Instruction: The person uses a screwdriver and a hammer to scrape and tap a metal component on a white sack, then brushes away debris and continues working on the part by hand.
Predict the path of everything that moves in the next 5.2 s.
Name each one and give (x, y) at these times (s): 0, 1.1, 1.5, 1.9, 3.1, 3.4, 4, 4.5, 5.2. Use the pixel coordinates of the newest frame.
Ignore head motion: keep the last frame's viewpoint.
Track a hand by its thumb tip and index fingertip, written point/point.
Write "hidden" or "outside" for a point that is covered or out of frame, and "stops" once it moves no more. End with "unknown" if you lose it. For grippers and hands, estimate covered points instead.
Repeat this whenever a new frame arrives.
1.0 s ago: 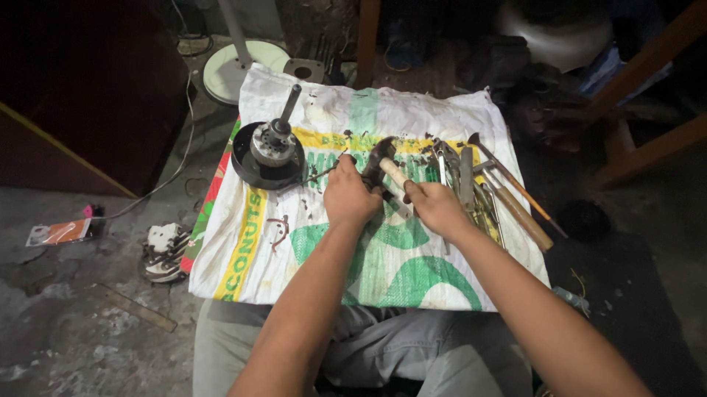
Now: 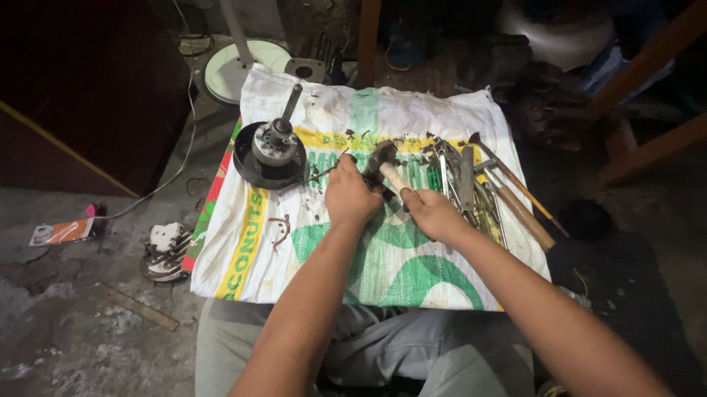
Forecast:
hammer with pale wooden handle: (393, 176) (443, 168) stops
small dark metal part: (374, 185) (377, 182) (362, 179) (362, 170) (365, 180) (364, 177) (363, 171) (371, 176) (384, 182)
left hand: (379, 188)/(351, 164) (368, 181)/(351, 165) (372, 208)/(345, 165) (366, 178)/(351, 161) (367, 186)/(351, 164) (383, 197)/(348, 167) (376, 196)/(349, 168) (378, 197)/(350, 172) (378, 183)/(373, 178)
right hand: (405, 183)/(407, 200) (379, 191)/(378, 176) (372, 186)/(377, 181) (365, 177)/(364, 170) (380, 202)/(370, 186) (391, 179)/(382, 153) (381, 194)/(367, 177) (383, 167)/(368, 159) (385, 184)/(387, 176)

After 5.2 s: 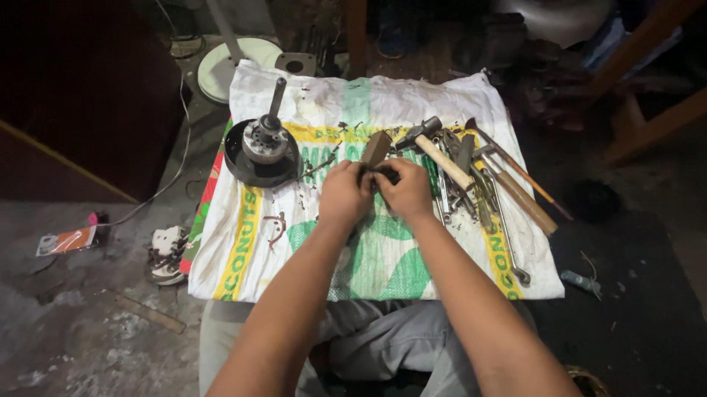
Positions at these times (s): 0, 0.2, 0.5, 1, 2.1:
left hand: (369, 173)/(364, 168) (371, 166)/(359, 166) (371, 175)/(355, 171) (366, 193)/(351, 195) (369, 167)/(359, 169)

